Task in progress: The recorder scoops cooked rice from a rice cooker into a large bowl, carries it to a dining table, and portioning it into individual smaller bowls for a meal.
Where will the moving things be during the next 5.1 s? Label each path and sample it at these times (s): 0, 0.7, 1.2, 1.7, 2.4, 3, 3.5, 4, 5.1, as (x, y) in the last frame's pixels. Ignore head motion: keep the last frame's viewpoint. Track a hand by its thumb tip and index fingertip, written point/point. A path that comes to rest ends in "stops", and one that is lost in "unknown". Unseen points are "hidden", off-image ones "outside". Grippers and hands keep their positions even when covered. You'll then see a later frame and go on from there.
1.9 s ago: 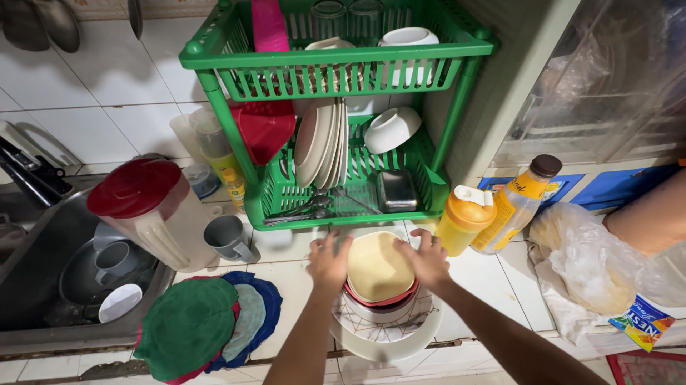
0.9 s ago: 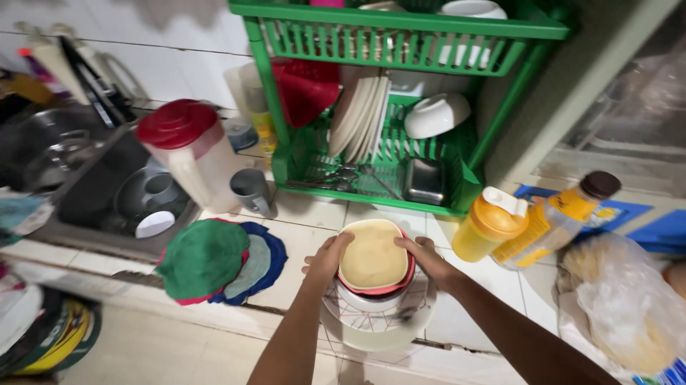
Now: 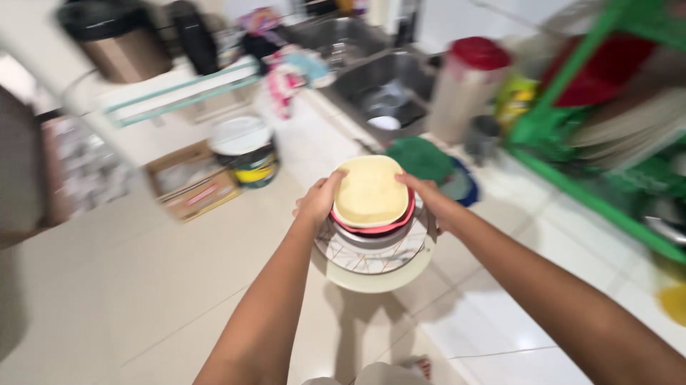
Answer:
cream square bowl: (371, 191) (80, 252) outside outside outside outside outside outside outside
second cream square bowl: (371, 196) (84, 256) outside outside outside outside outside outside outside
red plastic bowl: (373, 205) (98, 263) outside outside outside outside outside outside outside
stainless steel bowl: (373, 222) (115, 278) outside outside outside outside outside outside outside
marble-patterned plate: (372, 235) (124, 292) outside outside outside outside outside outside outside
second marble-patterned plate: (372, 238) (136, 290) outside outside outside outside outside outside outside
large cream plate: (374, 251) (159, 292) outside outside outside outside outside outside outside
left hand: (345, 175)/(333, 181) (7, 269)/(23, 278) outside outside outside outside outside outside outside
right hand: (397, 176)/(402, 185) (83, 223)/(134, 213) outside outside outside outside outside outside outside

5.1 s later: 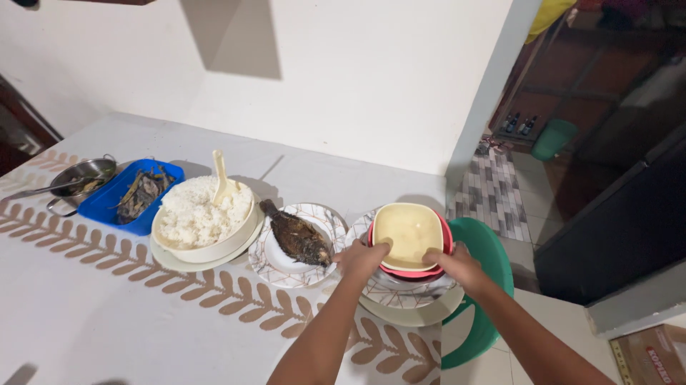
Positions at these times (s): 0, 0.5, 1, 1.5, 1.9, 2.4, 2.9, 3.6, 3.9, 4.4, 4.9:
cream square bowl: (407, 235) (319, 279) (203, 335) (182, 340) (128, 329) outside outside outside (43, 285) (50, 286) (50, 286)
second cream square bowl: (407, 240) (328, 273) (237, 324) (223, 330) (178, 320) (56, 284) (13, 262) (48, 260) (108, 288) hidden hidden
red plastic bowl: (411, 247) (327, 289) (224, 344) (206, 349) (157, 337) (16, 297) outside (4, 267) (68, 297) stops
stainless steel bowl: (409, 263) (330, 306) (229, 359) (213, 362) (169, 352) (38, 312) outside (25, 283) (85, 311) (90, 317) (90, 317)
marble-patterned plate: (403, 265) (321, 315) (213, 368) (196, 375) (149, 368) (16, 323) outside (7, 286) (67, 315) (73, 314) (73, 314)
second marble-patterned plate: (403, 268) (326, 313) (228, 364) (214, 372) (172, 365) (51, 322) (6, 292) (6, 271) stops
large cream plate: (409, 280) (409, 280) (409, 280) (409, 280) (409, 280) (409, 280) (409, 280) (409, 280) (409, 280) (409, 280) (392, 251)
left hand: (390, 246)/(366, 248) (303, 280)/(281, 274) (202, 337)/(206, 318) (182, 340)/(193, 319) (143, 329)/(157, 312) (23, 293)/(45, 280) outside/(5, 248) outside/(25, 246) (75, 287)/(101, 270) (122, 284)/(126, 243) (216, 253)/(227, 229)
right hand: (426, 257)/(438, 253) (348, 299)/(354, 297) (248, 351)/(263, 352) (235, 360)/(265, 361) (182, 350)/(210, 348) (48, 313)/(80, 311) (1, 288)/(43, 293) (57, 284)/(80, 292) (100, 314)/(118, 319) (173, 311)/(196, 307) (330, 284)/(357, 263)

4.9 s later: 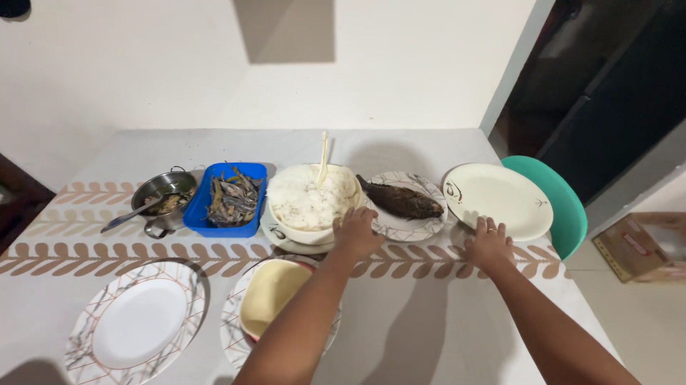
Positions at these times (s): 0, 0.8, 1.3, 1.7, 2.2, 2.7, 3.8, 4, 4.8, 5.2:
cream square bowl: (272, 296) (272, 296) (272, 296) (280, 298) (328, 298) (371, 257) (392, 250) (400, 249) (382, 256) (378, 243)
second cream square bowl: hidden hidden hidden hidden (302, 292) (302, 292) (293, 331) (288, 332) (279, 270) (262, 256)
red plastic bowl: (279, 304) (279, 304) (279, 304) (279, 304) (279, 304) (279, 304) (279, 304) (279, 304) (279, 304) (298, 325)
large cream plate: (497, 201) (478, 302) (416, 319) (409, 332) stops
left hand: (382, 238)/(376, 215) (400, 256)/(397, 233) (333, 262)/(334, 242) (261, 274)/(265, 265) (271, 267)/(283, 263) (283, 264)/(292, 250) (301, 306)/(308, 287) (301, 299)/(308, 286) (271, 254)/(271, 255) (242, 249)/(240, 248)
right hand: (467, 242)/(481, 217) (433, 333)/(435, 326) (348, 312)/(359, 313) (312, 294)/(334, 271) (363, 290)/(368, 286) (383, 237)/(385, 238) (408, 243)/(411, 238) (412, 237)/(419, 225) (382, 248)/(394, 223) (308, 294)/(318, 275)

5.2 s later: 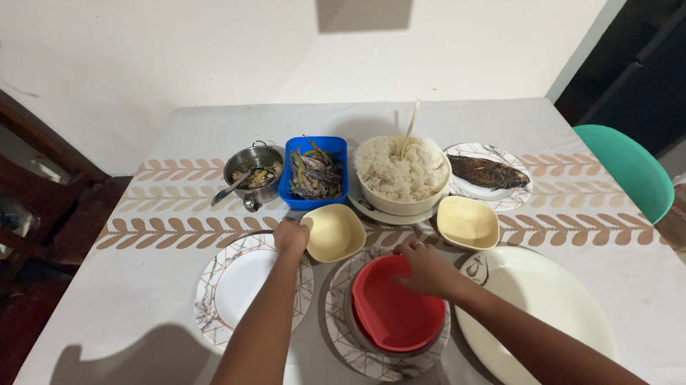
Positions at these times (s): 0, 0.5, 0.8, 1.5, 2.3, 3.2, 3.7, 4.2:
second cream square bowl: (332, 232) (325, 229) (303, 224) (303, 224) (313, 229) (330, 229) stops
red plastic bowl: (398, 303) (393, 300) (366, 261) (262, 252) (431, 294) (320, 297) (269, 275) (327, 309)
stainless steel bowl: (393, 312) (388, 310) (357, 275) (264, 264) (430, 303) (324, 306) (271, 284) (331, 318)
second marble-patterned plate: (253, 291) (253, 291) (253, 291) (253, 291) (253, 291) (189, 237) (187, 200) (190, 196)
left hand: (306, 225)/(303, 224) (311, 223)/(296, 211) (308, 222)/(307, 218) (229, 213)/(249, 213) (339, 257)/(333, 248) (230, 274)/(235, 239) (196, 236)/(211, 213) (231, 237)/(235, 227)
right hand: (392, 272)/(397, 253) (412, 273)/(409, 258) (387, 243)/(383, 227) (299, 249)/(292, 238) (456, 286)/(448, 270) (337, 298)/(335, 307) (281, 283)/(276, 289) (328, 290)/(325, 266)

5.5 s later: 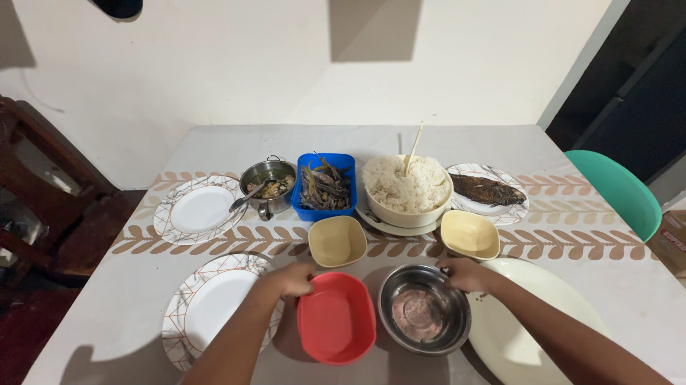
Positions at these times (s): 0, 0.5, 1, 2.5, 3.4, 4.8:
cream rice paddle: (412, 150) (412, 150) (412, 150) (389, 158) hidden (403, 169)
left hand: (314, 286)/(316, 276) (333, 257)/(323, 256) (390, 180)/(388, 163) (366, 172)/(370, 166) (359, 174)/(365, 168) (357, 172)/(371, 161)
right hand: (446, 287)/(432, 274) (433, 250)/(430, 247) (443, 169)/(437, 157) (408, 154)/(408, 155) (376, 169)/(379, 169) (407, 169)/(411, 173)

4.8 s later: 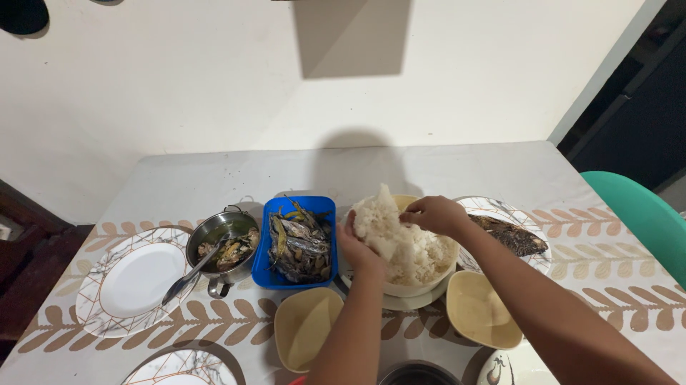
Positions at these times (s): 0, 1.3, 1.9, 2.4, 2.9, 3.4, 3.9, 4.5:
cream rice paddle: (394, 217) (423, 323) outside outside outside outside outside outside
left hand: (336, 225)/(353, 207) (365, 305)/(375, 293) outside/(407, 367) outside/(408, 359) outside outside (417, 365)/(413, 366) (406, 360)/(411, 360)
right hand: (399, 221)/(405, 221) (440, 332)/(446, 321) outside outside outside outside outside outside

